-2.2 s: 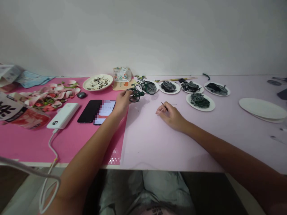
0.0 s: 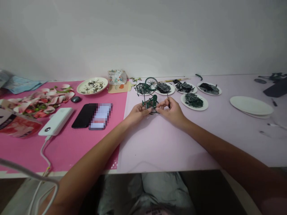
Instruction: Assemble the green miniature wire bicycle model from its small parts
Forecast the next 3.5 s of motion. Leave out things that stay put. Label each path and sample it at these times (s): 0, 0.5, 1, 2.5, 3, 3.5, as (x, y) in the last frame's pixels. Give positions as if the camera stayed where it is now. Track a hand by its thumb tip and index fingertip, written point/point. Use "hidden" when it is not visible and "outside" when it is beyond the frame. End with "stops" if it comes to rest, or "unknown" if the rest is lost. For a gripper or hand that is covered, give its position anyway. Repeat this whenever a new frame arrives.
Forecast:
green miniature bicycle model: (150, 97) (150, 97) (148, 99) (145, 98) stops
left hand: (155, 110)/(154, 105) (156, 112)/(153, 104) (155, 111)/(152, 106) (151, 107)/(146, 103) stops
right hand: (156, 109)/(168, 105) (155, 110)/(167, 106) (155, 109)/(166, 107) (161, 103)/(170, 101) (159, 106)/(169, 102) (159, 105)/(169, 103)

